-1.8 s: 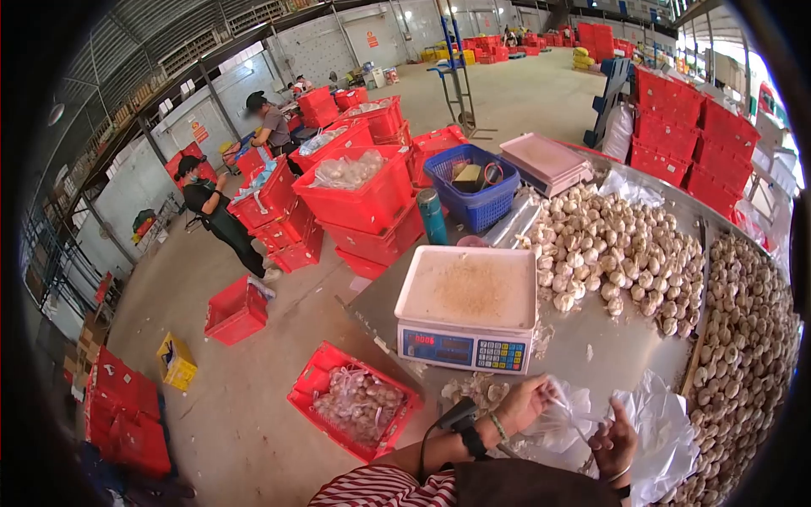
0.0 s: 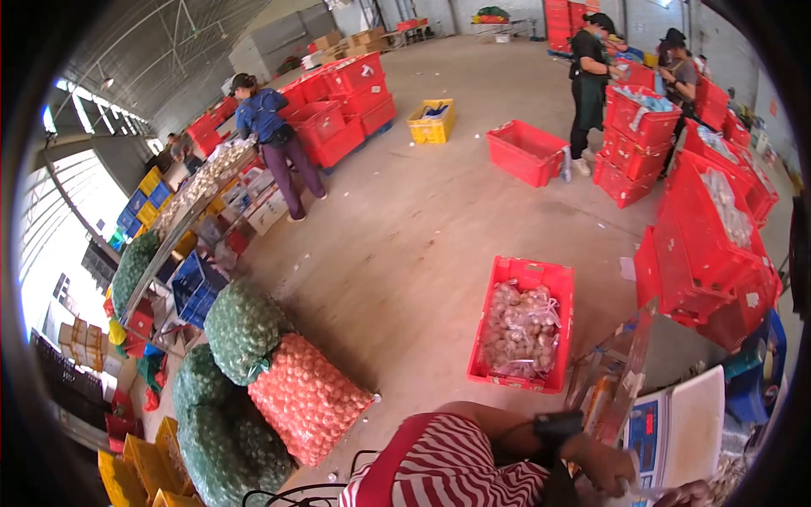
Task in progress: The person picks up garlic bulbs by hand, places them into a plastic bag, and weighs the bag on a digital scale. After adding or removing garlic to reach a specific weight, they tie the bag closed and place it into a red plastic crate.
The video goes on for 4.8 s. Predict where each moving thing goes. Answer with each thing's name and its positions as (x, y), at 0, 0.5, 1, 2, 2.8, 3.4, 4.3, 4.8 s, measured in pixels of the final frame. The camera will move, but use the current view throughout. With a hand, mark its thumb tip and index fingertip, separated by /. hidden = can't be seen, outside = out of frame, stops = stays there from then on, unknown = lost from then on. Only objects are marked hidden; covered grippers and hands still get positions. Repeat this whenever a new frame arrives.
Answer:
clear plastic bag of garlic: (678, 493) (522, 320) (522, 320) (522, 320) (522, 320) hidden hidden hidden
left hand: (612, 495)/(622, 490) (603, 382)/(596, 379) outside unknown
right hand: outside/(690, 478) (637, 506)/(647, 493) outside unknown

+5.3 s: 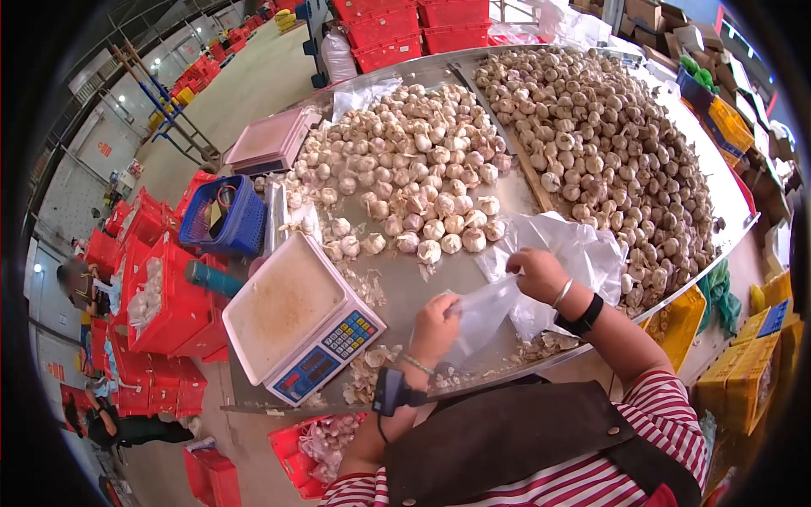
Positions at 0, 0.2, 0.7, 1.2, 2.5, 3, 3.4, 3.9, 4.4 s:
clear plastic bag for garlic: (482, 317) (476, 332) (454, 233) (446, 205) (446, 273) stops
garlic bulb with long stem: hidden hidden hidden (461, 233) (467, 249) (488, 287) (508, 307) (516, 307) (505, 306)
heap of white garlic bulbs: (408, 167) (408, 167) (409, 162) (395, 150) stops
left hand: (455, 310)/(458, 300) (428, 316)/(431, 316) (397, 221)/(392, 225) (372, 217)/(371, 222) (474, 245)/(463, 226) (501, 290)/(495, 270) (509, 312)/(516, 293) (500, 321)/(512, 307) (506, 312)/(508, 316)
right hand: (521, 274)/(512, 271) (520, 286)/(518, 285) (491, 199)/(495, 198) (501, 190)/(507, 195) (498, 240)/(469, 193) (513, 300)/(507, 242) (526, 317)/(521, 271) (528, 319)/(513, 288) (518, 318)/(500, 288)

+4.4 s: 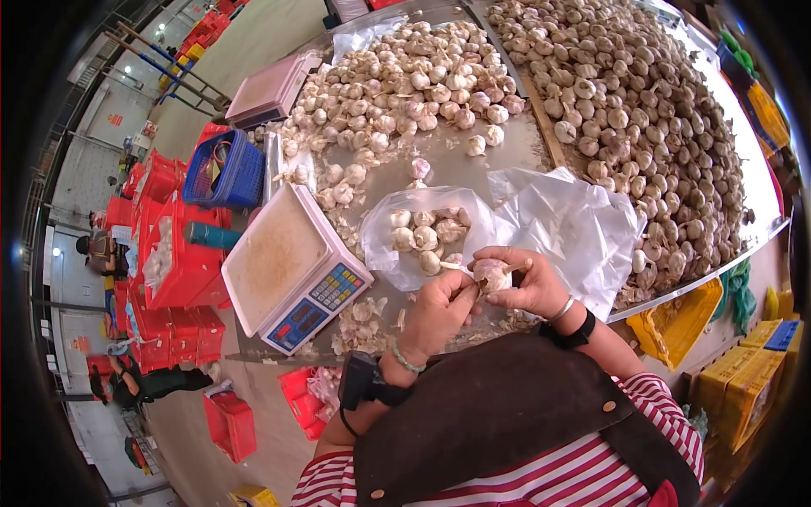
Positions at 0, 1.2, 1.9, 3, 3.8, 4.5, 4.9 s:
clear plastic bag for garlic: (427, 234) (434, 241) (197, 291) (225, 287) (446, 309) (471, 290) (470, 295)
garlic bulb with long stem: (490, 274) (532, 139) stops
left hand: (480, 286)/(483, 291) (374, 250)/(376, 241) (150, 286)/(157, 284) (186, 314)/(192, 314) (447, 284)/(457, 280) (401, 302)/(404, 314) (460, 267)/(473, 258)
right hand: (490, 297)/(477, 257) (524, 261)/(518, 247) (245, 192)/(234, 191) (292, 213)/(286, 208) (449, 299)/(424, 251) (523, 247)/(513, 226) (477, 283)/(460, 230)

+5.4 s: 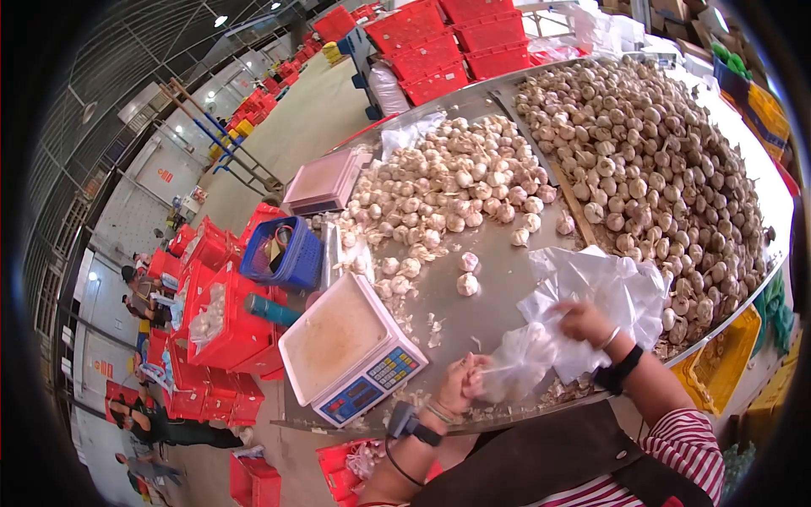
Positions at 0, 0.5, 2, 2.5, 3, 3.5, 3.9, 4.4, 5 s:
clear plastic bag for garlic: (520, 359) (451, 388) hidden hidden hidden hidden hidden hidden hidden
empty clear plastic bag: hidden hidden hidden hidden hidden hidden hidden (594, 300) (608, 310)
heap of white garlic bulbs: (444, 184) (444, 184) (448, 188) (450, 197) (444, 205) (451, 211) (442, 214) stops
left hand: (466, 352)/(479, 356) (415, 430)/(409, 416) (421, 231)/(402, 230) (412, 202)/(397, 199) (438, 222)/(425, 217) (415, 253)/(396, 253) (421, 231)/(408, 234) (518, 291)/(514, 275) (557, 286)/(550, 265)
right hand: (553, 328)/(545, 320) (364, 490)/(334, 465) (527, 209)/(522, 195) (494, 175)/(500, 161) (467, 226)/(468, 211) (525, 246)/(522, 212) (472, 266)/(482, 229) (570, 333)/(581, 321) (597, 340)/(599, 335)

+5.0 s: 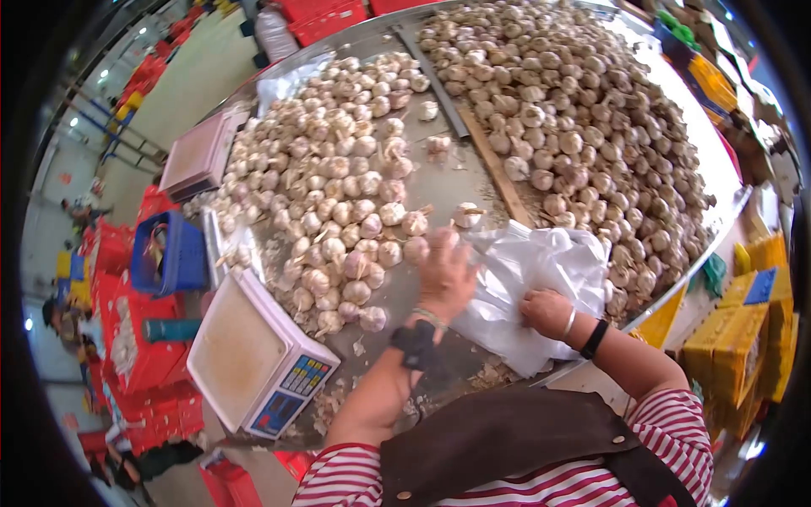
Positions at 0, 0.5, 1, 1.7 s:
empty clear plastic bag: (539, 285) (579, 266) (633, 273) (458, 402)
left hand: (477, 268)/(467, 242) (538, 290)/(534, 262) (566, 340)/(564, 296) (430, 413)/(444, 384)
right hand: (528, 319)/(530, 313) (631, 243)/(625, 242) (634, 295)/(631, 290) (475, 360)/(456, 350)

